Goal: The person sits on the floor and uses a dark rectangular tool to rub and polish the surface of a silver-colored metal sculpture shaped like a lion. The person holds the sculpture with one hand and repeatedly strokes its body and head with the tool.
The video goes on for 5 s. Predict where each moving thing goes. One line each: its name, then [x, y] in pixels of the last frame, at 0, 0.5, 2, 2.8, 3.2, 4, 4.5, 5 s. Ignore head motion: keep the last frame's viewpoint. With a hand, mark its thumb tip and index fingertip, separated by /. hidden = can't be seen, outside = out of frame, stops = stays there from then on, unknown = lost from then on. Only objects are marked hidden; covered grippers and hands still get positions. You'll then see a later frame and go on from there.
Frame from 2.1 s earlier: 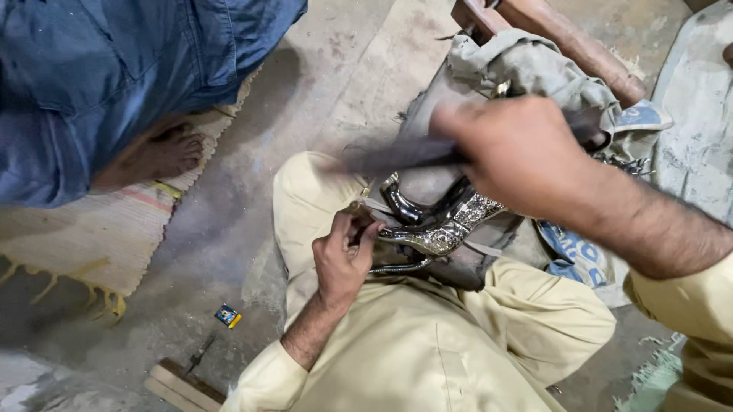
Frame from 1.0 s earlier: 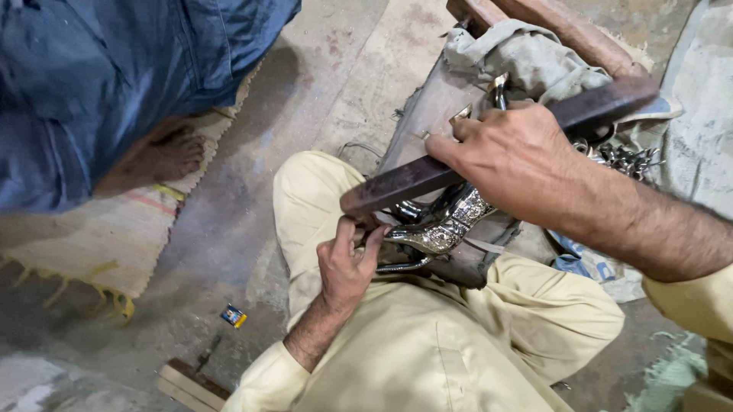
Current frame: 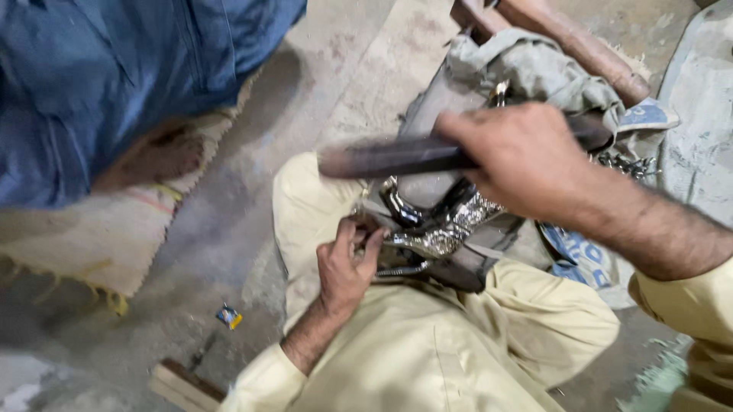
dark wooden mallet bar: [467, 148] [526, 142] [472, 152] [489, 137] [499, 132] [481, 147] [501, 130] [490, 132]
small engraving chisel: [366, 224] [351, 222] [369, 220] [373, 219] stops
left hand: [383, 229]/[366, 222] [370, 224]/[360, 214] [388, 228]/[369, 222] [391, 224]/[372, 213] stops
right hand: [472, 163]/[453, 137] [492, 157]/[464, 144] [474, 177]/[447, 140] [472, 149]/[446, 135] [466, 148]/[449, 135] [475, 155]/[452, 139] [468, 140]/[447, 129] [475, 145]/[452, 128]

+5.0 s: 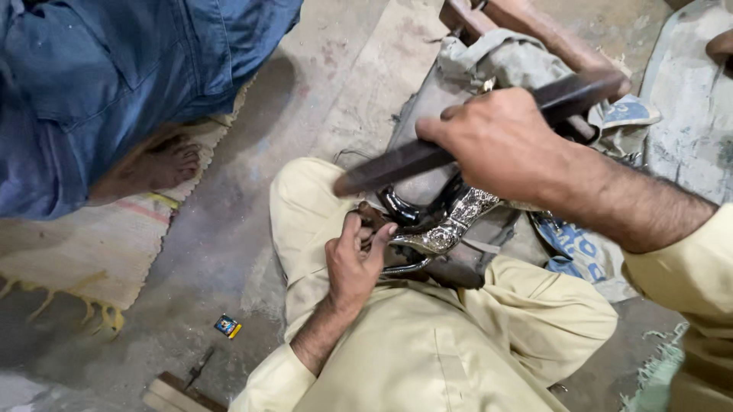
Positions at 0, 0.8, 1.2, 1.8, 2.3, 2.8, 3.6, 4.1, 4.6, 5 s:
dark wooden mallet bar: [481, 134] [487, 147] [493, 136] [462, 133] [480, 132] [453, 114] [481, 220] [469, 224] [469, 221] [469, 215]
small engraving chisel: [371, 216] [372, 215] [373, 215] [373, 218] [374, 214] [374, 210] [403, 173] [425, 172] [424, 171] [433, 164]
left hand: [389, 222]/[367, 226] [389, 226]/[374, 215] [392, 224]/[371, 222] [394, 228]/[374, 229] [389, 226]/[372, 224] [391, 227]/[375, 223] [426, 187]/[415, 173] [437, 183]/[426, 163] [427, 179]/[423, 162] [434, 177]/[429, 157]
right hand: [466, 146]/[444, 131] [479, 164]/[452, 146] [469, 146]/[451, 130] [468, 141]/[444, 135] [470, 138]/[449, 127] [472, 142]/[453, 122] [460, 248]/[466, 228] [448, 236]/[454, 231] [447, 226]/[452, 226] [447, 220]/[452, 226]

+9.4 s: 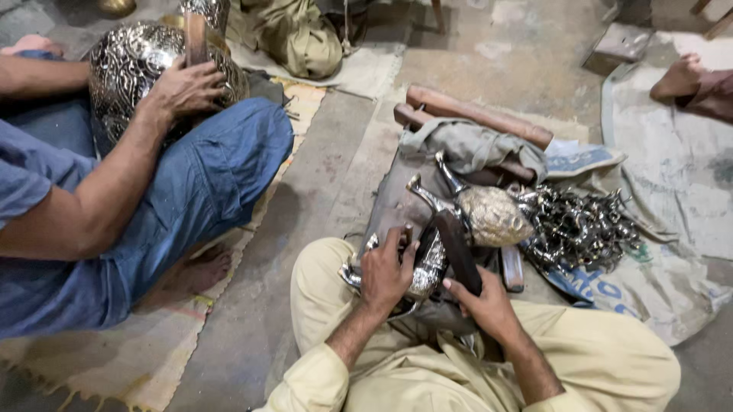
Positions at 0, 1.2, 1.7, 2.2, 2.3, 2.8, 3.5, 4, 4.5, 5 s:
dark wooden mallet bar: [465, 271] [496, 271] [473, 256] [432, 217] [442, 210] [448, 196] [440, 204] [464, 185] [455, 209] [473, 207]
small engraving chisel: [407, 236] [357, 261] [366, 267] [371, 272] [372, 274] [372, 278] [375, 283] [364, 273] [381, 275] [387, 289]
left hand: [415, 241]/[404, 227] [376, 273]/[365, 255] [382, 272]/[370, 260] [387, 277]/[374, 264] [388, 278]/[375, 267] [386, 279]/[372, 271] [391, 288]/[380, 279] [383, 275]/[374, 270] [394, 280]/[381, 268] [399, 283]/[391, 276]
right hand: [447, 282]/[455, 282] [483, 285]/[482, 273] [470, 283]/[464, 257] [435, 231]/[413, 204] [438, 222]/[413, 203] [447, 208]/[428, 198] [454, 207]/[431, 203] [451, 198]/[432, 196] [457, 216]/[436, 202] [464, 211]/[453, 204]

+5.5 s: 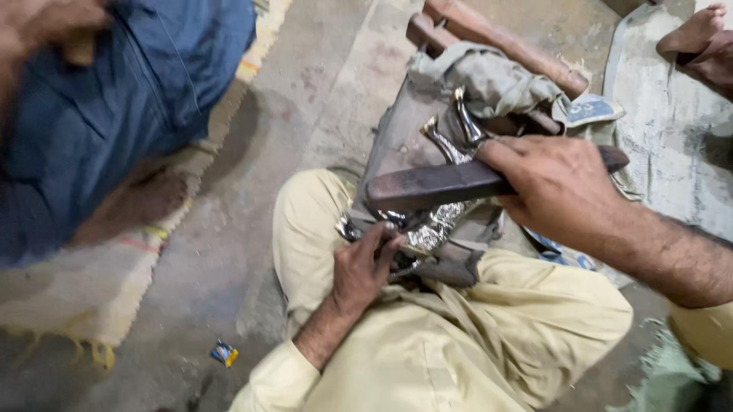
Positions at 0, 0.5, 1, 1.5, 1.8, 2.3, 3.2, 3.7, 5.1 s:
dark wooden mallet bar: [497, 176] [527, 172] [527, 171] [504, 177] [505, 185] [500, 183] [517, 180] stops
small engraving chisel: [388, 233] [384, 234] [368, 227] [393, 231] [390, 235] [392, 232] [390, 229] [386, 240] [391, 229]
left hand: [398, 240]/[387, 224] [398, 239]/[387, 222] [384, 232]/[375, 218] [400, 234]/[391, 222] stops
right hand: [497, 184]/[492, 170] [508, 184]/[493, 164] [509, 184]/[497, 164] [495, 191]/[493, 169] [504, 197]/[493, 171] [504, 193]/[495, 175] [515, 198]/[500, 169] [507, 187]/[493, 171] [521, 198]/[506, 171]

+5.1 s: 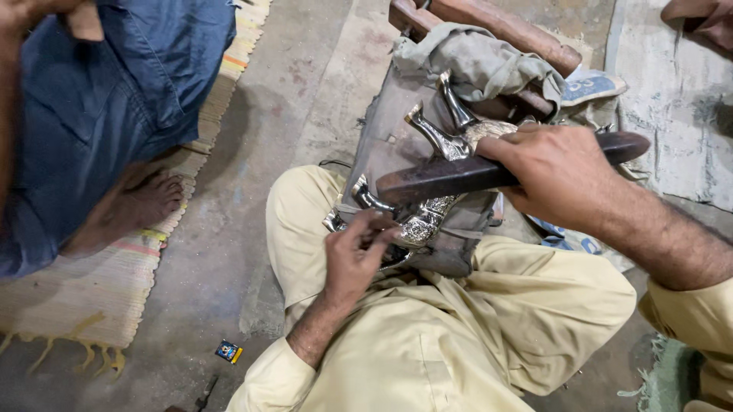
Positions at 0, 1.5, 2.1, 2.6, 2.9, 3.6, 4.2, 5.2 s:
dark wooden mallet bar: [512, 167] [522, 160] [513, 169] [507, 159] [523, 152] [537, 150] [533, 158] [527, 148]
left hand: [390, 231]/[383, 213] [396, 228]/[388, 219] [398, 228]/[390, 212] [394, 231]/[387, 217] [394, 232]/[387, 219] [393, 225]/[384, 211] [398, 228]/[390, 214] [404, 222]/[391, 206]
right hand: [513, 185]/[496, 158] [508, 168]/[492, 152] [506, 186]/[482, 155] [502, 170]/[475, 152] [499, 160]/[483, 153] [515, 156]/[490, 144] [512, 164]/[488, 149] [514, 150]/[501, 137]

